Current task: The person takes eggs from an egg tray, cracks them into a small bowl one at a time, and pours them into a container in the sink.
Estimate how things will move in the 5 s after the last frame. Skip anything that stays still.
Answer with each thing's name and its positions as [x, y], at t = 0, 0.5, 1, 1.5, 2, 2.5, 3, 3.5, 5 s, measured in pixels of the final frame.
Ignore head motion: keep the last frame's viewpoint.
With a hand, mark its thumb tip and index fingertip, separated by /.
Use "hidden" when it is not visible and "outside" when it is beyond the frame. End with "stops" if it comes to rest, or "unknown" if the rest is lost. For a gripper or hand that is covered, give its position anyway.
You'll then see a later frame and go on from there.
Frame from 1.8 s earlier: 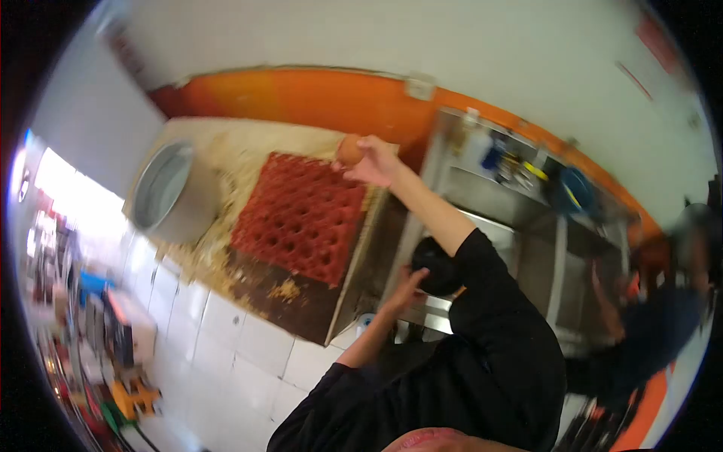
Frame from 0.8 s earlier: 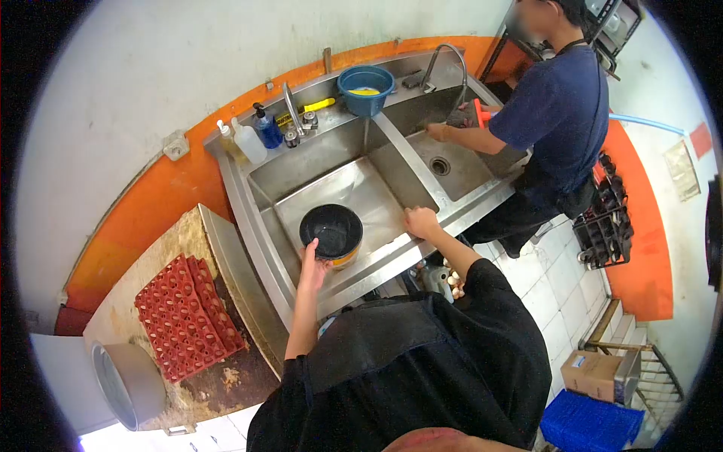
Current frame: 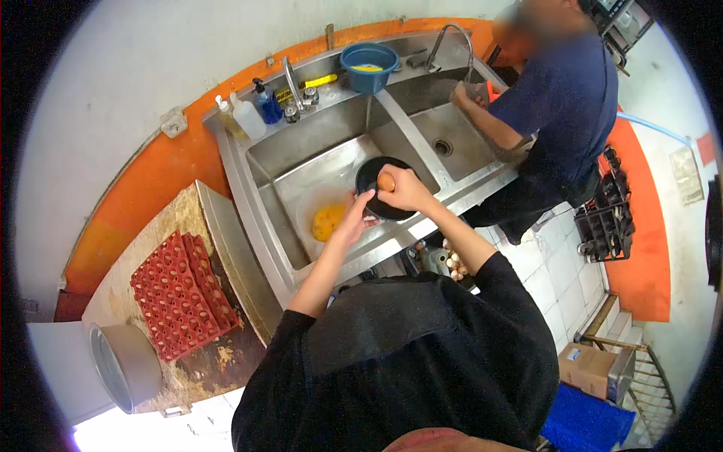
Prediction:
small black bowl: [384, 188] [389, 190] [370, 198] [321, 206] [312, 207] [308, 219] hidden hidden [277, 259]
empty red egg tray: [176, 297] [176, 297] [176, 297] [176, 297] [176, 297] [176, 297] [169, 306] [147, 336] [132, 279]
brown egg: [386, 182] [392, 162] [432, 187] hidden hidden hidden hidden hidden hidden
left hand: [371, 189]/[364, 189] [369, 190]/[366, 192] [351, 201]/[351, 200] [322, 219]/[307, 195] [308, 210]/[291, 209] [298, 243]/[300, 241] [283, 266]/[286, 262] [277, 270]/[282, 265] [267, 274]/[270, 267]
right hand: [382, 189]/[385, 177] [386, 172]/[392, 152] [416, 192]/[422, 189] [469, 252]/[480, 232] [463, 246]/[468, 235] [203, 286]/[207, 282] [173, 293]/[179, 288] [152, 319]/[152, 314] [145, 262]/[145, 251]

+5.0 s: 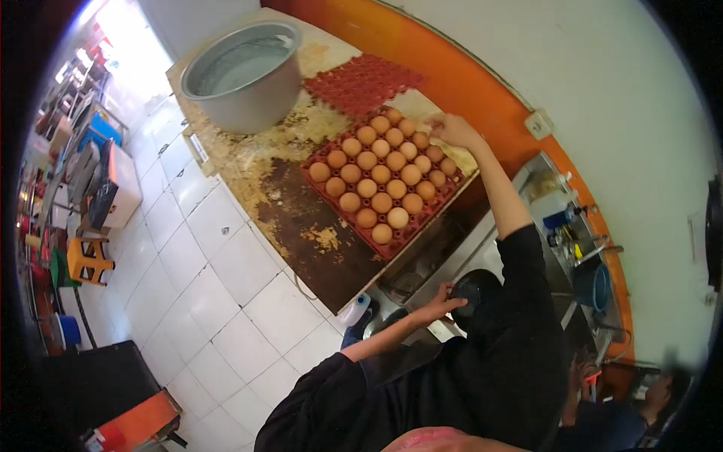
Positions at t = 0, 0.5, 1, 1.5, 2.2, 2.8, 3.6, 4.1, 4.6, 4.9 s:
small black bowl: [476, 298] [479, 304] [486, 305] [505, 303] [519, 332] [538, 356] [513, 321] [501, 304] [464, 300] [496, 288]
brown egg: [448, 166] [450, 166] [526, 199] [542, 284] [543, 360] [549, 354] [497, 406] hidden hidden hidden
pale brown egg: [398, 217] [398, 217] [398, 217] [398, 217] [398, 217] [398, 217] [398, 217] [398, 217] [396, 217] [459, 236]
left hand: [466, 297]/[455, 283] [479, 304]/[467, 290] [481, 303]/[466, 289] [501, 295]/[492, 290] [521, 326]/[510, 314] [541, 350]/[534, 342] [515, 323]/[511, 301] [506, 311]/[492, 285] [475, 293]/[455, 277] [486, 292]/[468, 273]
right hand: [428, 125]/[433, 119] [456, 177]/[452, 157] [540, 201]/[528, 187] [529, 341]/[529, 343] [539, 357]/[540, 354] [546, 350]/[552, 347] [494, 399]/[504, 397] [468, 291]/[473, 269] [403, 225]/[391, 206] [467, 256]/[469, 223]

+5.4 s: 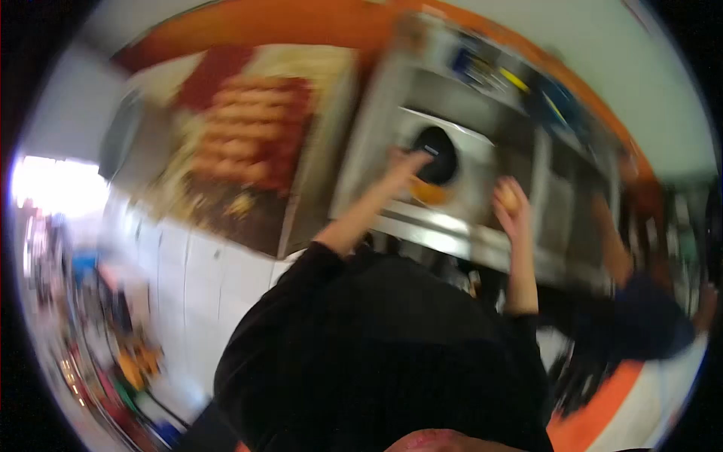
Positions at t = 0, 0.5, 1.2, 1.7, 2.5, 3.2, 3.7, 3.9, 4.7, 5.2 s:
small black bowl: [434, 156] [452, 165] [512, 205] [513, 209] [452, 175] [410, 171] [414, 159] [429, 158] [469, 178] [506, 203]
pale brown egg: [508, 199] [514, 201] [522, 203] [523, 201] [503, 288] hidden hidden hidden hidden hidden
brown egg: [258, 172] [258, 172] [258, 172] [258, 172] [258, 172] [258, 172] [356, 127] [481, 158] [507, 189] [520, 205]
left hand: [428, 161]/[421, 154] [446, 160]/[425, 154] [511, 200]/[494, 188] [513, 203]/[495, 189] [453, 178]/[442, 154] [406, 174]/[382, 165] [396, 161]/[376, 152] [418, 157]/[400, 154] [463, 173]/[446, 165] [503, 197]/[487, 186]
right hand: [509, 187]/[504, 177] [508, 221]/[513, 223] [517, 203]/[520, 198] [518, 199]/[527, 196] [496, 283]/[506, 280] [252, 182]/[245, 162] [359, 120]/[338, 117] [485, 150]/[471, 142] [513, 223]/[519, 225] [517, 205]/[521, 200]

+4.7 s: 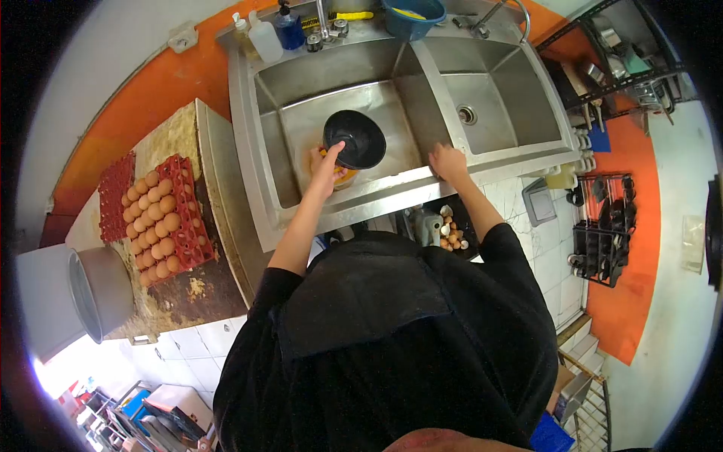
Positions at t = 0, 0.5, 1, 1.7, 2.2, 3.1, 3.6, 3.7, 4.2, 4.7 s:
small black bowl: [354, 139] [402, 140] [412, 138] [320, 142] [290, 164] [312, 144] [361, 141] [363, 141] [397, 145] [413, 144]
brown egg: [393, 125] [420, 131] [416, 125] [466, 225] hidden hidden hidden hidden hidden hidden
brown egg: [172, 221] [172, 221] [172, 221] [172, 221] [172, 221] [347, 101] [390, 120] [397, 124] [428, 140] [422, 131]
left hand: [341, 141]/[328, 142] [391, 137]/[375, 135] [400, 133]/[388, 132] [326, 146]/[307, 134] [293, 166]/[285, 163] [302, 149]/[291, 153] [350, 142]/[333, 143] [352, 143]/[335, 143] [385, 143]/[369, 141] [405, 140]/[385, 136]
right hand: [431, 149]/[439, 147] [411, 134]/[413, 127] [409, 127]/[415, 114] [458, 224]/[468, 208] [178, 231]/[166, 215] [356, 91]/[330, 88] [430, 150]/[438, 146] [432, 149]/[439, 146] [419, 145]/[421, 136] [413, 133]/[417, 122]

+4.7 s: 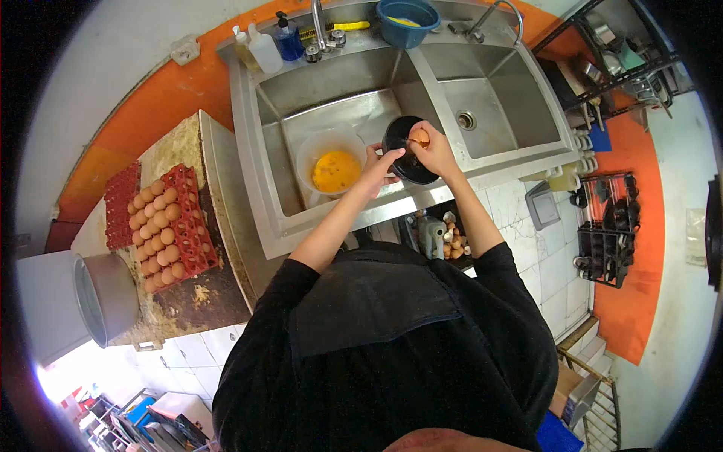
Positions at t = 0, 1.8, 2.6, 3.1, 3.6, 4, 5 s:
small black bowl: [410, 150] [280, 182] [289, 173] [309, 154] [315, 147] [333, 147] [341, 147]
brown egg: [177, 270] [179, 275] [280, 157] [325, 143] [366, 133] [394, 127] [343, 123]
left hand: [402, 146]/[384, 143] [288, 207]/[291, 197] [282, 177]/[271, 183] [299, 156]/[288, 161] [306, 150]/[294, 154] [323, 148]/[310, 150] [329, 148]/[318, 148]
right hand: [410, 139]/[414, 128] [173, 288]/[168, 272] [274, 159]/[253, 159] [410, 158]/[420, 155] [422, 158]/[432, 157] [381, 134]/[378, 127] [326, 141]/[327, 131]

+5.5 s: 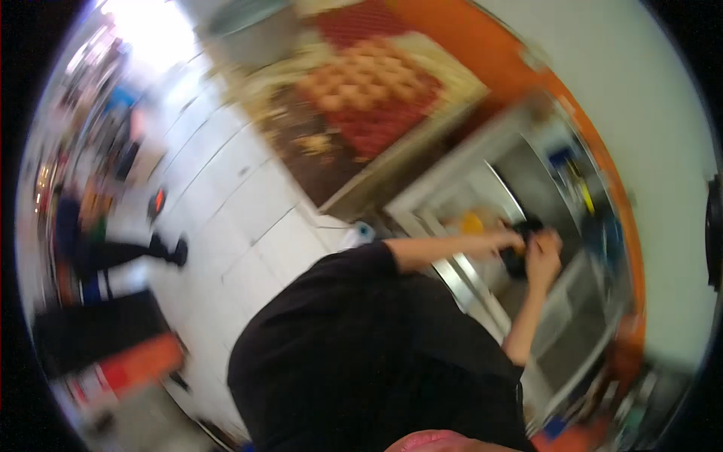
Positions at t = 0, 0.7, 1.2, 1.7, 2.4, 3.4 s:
small black bowl: [523, 249] [502, 234] [479, 226] [467, 200] [500, 234] [524, 278]
brown egg: [544, 242] [466, 364] hidden hidden hidden hidden
brown egg: [407, 95] [407, 95] [407, 95] [408, 93] [533, 268] [537, 290]
left hand: [508, 255]/[520, 245] [490, 240]/[507, 219] [476, 223]/[464, 202] [449, 211]/[437, 196] [498, 225]/[484, 213] [525, 270]/[515, 255]
right hand: [536, 238]/[546, 230] [465, 360]/[481, 362] [451, 171]/[459, 153] [399, 94]/[417, 80] [547, 257]/[538, 257] [534, 291]/[541, 283]

